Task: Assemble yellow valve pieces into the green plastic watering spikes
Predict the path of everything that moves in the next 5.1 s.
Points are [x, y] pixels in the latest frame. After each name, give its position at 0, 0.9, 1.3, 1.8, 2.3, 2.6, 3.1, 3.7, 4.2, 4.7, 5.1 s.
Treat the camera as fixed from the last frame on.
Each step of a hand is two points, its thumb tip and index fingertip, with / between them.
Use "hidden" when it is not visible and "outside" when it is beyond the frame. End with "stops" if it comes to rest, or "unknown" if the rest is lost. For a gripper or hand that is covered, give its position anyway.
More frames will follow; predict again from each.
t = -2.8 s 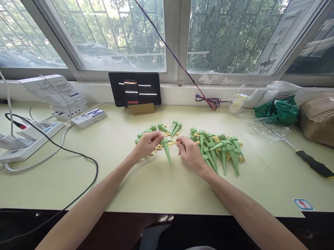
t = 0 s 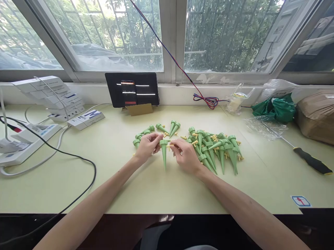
left hand: [165, 135]/[163, 141] [166, 136]/[165, 146] [166, 137]/[165, 147] [167, 138]/[163, 147] [168, 139]/[166, 147] [167, 138]/[164, 148] [169, 139]/[166, 147] [168, 138]/[163, 147] stops
right hand: [171, 145]/[168, 148] [171, 145]/[170, 145] [171, 145]/[171, 148] [171, 146]/[171, 146] [171, 144]/[173, 152] [170, 147]/[171, 146] [172, 143]/[175, 154] [172, 143]/[173, 151] [172, 144]/[173, 151] [172, 144]/[173, 153] [172, 144]/[175, 154]

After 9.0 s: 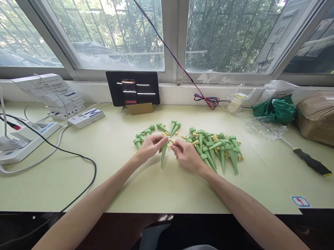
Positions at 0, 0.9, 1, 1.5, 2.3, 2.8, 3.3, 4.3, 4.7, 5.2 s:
green plastic watering spike: [164, 151] [168, 150] [169, 150] [195, 134] [200, 138] stops
yellow valve piece: [170, 145] [175, 147] [176, 147] hidden hidden hidden hidden [195, 142] stops
green plastic watering spike: hidden hidden hidden hidden [159, 138] [158, 138] [158, 139] [155, 133] [155, 126] [157, 133]
left hand: [170, 138]/[163, 148] [174, 146]/[173, 143] [173, 146]/[173, 143] [174, 150]/[176, 141] [157, 134]/[158, 136] [158, 141]/[159, 136] [155, 142]/[158, 136] [158, 135]/[157, 132] [152, 127]/[153, 123] [153, 128]/[155, 126]
right hand: [172, 146]/[173, 151] [167, 153]/[169, 140] [167, 153]/[168, 141] [192, 133]/[194, 127] [204, 137]/[203, 131] [205, 132]/[206, 127] [171, 142]/[168, 141] [168, 155]/[164, 156] [169, 152]/[164, 146] [169, 152]/[164, 147]

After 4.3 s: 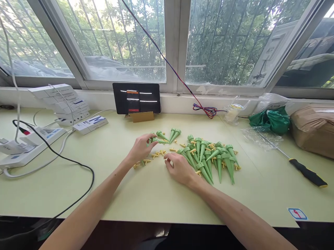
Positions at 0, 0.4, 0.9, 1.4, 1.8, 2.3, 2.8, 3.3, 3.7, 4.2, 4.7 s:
green plastic watering spike: [156, 140] [156, 133] [158, 140] [149, 147] [149, 147] [151, 150] [151, 150] [151, 150] [151, 150] [152, 151] [154, 152]
yellow valve piece: hidden hidden hidden hidden hidden hidden hidden hidden [158, 156] [160, 163] hidden
left hand: [158, 142]/[158, 139] [153, 134]/[154, 130] [154, 135]/[155, 133] [155, 134]/[157, 141] [157, 134]/[158, 142] [158, 137]/[160, 144] [159, 137]/[160, 144] [159, 137]/[159, 144] [159, 137]/[159, 145] [160, 137]/[159, 146] [161, 139]/[162, 147]
right hand: [167, 162]/[163, 163] [168, 159]/[163, 153] [168, 159]/[164, 154] [167, 157]/[164, 148] [167, 156]/[163, 153] [169, 154]/[165, 153] [165, 157]/[160, 155] [166, 156]/[163, 158] [163, 159]/[160, 156] [160, 165]/[160, 164] [162, 163]/[164, 165]

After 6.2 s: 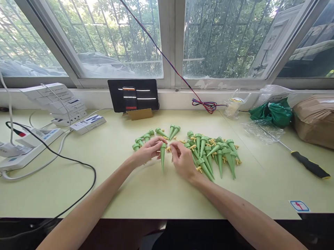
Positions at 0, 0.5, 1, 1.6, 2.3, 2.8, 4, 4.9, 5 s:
left hand: [164, 142]/[167, 145] [167, 148]/[169, 145] [165, 146]/[166, 143] [167, 148]/[165, 151] [168, 150]/[168, 152] stops
right hand: [172, 146]/[169, 149] [171, 146]/[169, 148] [169, 148]/[170, 152] [170, 150]/[172, 154] stops

